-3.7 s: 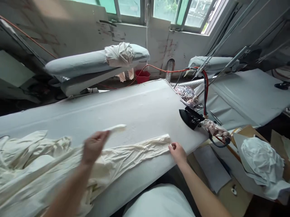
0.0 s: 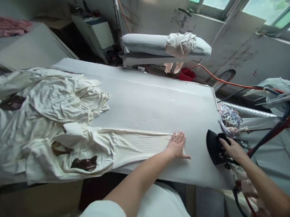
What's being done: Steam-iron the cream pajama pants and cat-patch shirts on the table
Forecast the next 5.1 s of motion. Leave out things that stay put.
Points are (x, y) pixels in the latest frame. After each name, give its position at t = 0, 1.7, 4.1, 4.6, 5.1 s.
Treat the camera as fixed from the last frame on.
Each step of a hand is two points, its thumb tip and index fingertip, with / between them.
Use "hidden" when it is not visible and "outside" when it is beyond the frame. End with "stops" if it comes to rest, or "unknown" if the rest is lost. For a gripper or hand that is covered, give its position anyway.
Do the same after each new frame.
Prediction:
cream cat-patch pajama shirt: (91, 152) (165, 191) (149, 102) (147, 109) (144, 128)
black steam iron: (219, 148) (215, 158) stops
left hand: (193, 161)/(187, 139) (144, 156)/(138, 156) unknown

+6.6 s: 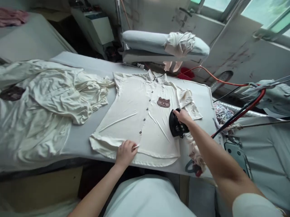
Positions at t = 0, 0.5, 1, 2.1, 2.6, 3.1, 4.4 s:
cream cat-patch pajama shirt: (144, 119) (144, 118) (144, 116) (134, 117) (135, 112) (141, 112) (131, 147)
black steam iron: (177, 124) (151, 160) (152, 167) (101, 158) (106, 109) (135, 127) (207, 141)
left hand: (135, 148)/(136, 148) (137, 149)/(138, 152) (97, 148)/(99, 148) (95, 137)/(94, 137) (81, 135)/(90, 141) (86, 137)/(88, 144) (99, 147)/(104, 140)
right hand: (173, 112)/(177, 118) (141, 164)/(145, 159) (147, 163)/(153, 164) (92, 166)/(102, 164) (103, 108)/(108, 109) (129, 129)/(134, 129) (154, 152)/(151, 152)

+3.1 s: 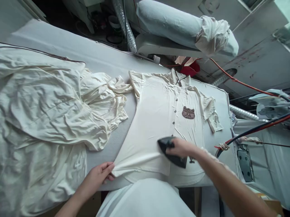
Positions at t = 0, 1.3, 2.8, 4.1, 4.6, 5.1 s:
cream cat-patch pajama shirt: (170, 127) (167, 170) (170, 161) (165, 166) (167, 165) (170, 164)
black steam iron: (174, 151) (232, 155) stops
left hand: (116, 167)/(116, 172) (131, 175)/(133, 164) (174, 118)/(169, 116) (162, 135)/(162, 134) (160, 126)/(157, 130) (163, 124)/(158, 125)
right hand: (169, 154)/(174, 154) (192, 175)/(187, 173) (188, 127)/(187, 123) (175, 143)/(171, 134) (184, 129)/(182, 127) (171, 130)/(166, 132)

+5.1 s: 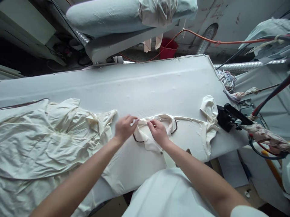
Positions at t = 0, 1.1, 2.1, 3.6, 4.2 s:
cream cat-patch pajama shirt: (159, 154) (164, 152) (158, 155) (154, 155) (156, 151)
black steam iron: (230, 118) (237, 117) (174, 137) (135, 133) (166, 114)
left hand: (139, 119)/(138, 122) (171, 110)/(168, 114) (166, 112)/(166, 110) (102, 149)/(97, 156) (138, 117)/(135, 120)
right hand: (148, 122)/(146, 126) (232, 114)/(234, 116) (166, 132)/(171, 134) (123, 140)/(133, 136) (157, 107)/(164, 113)

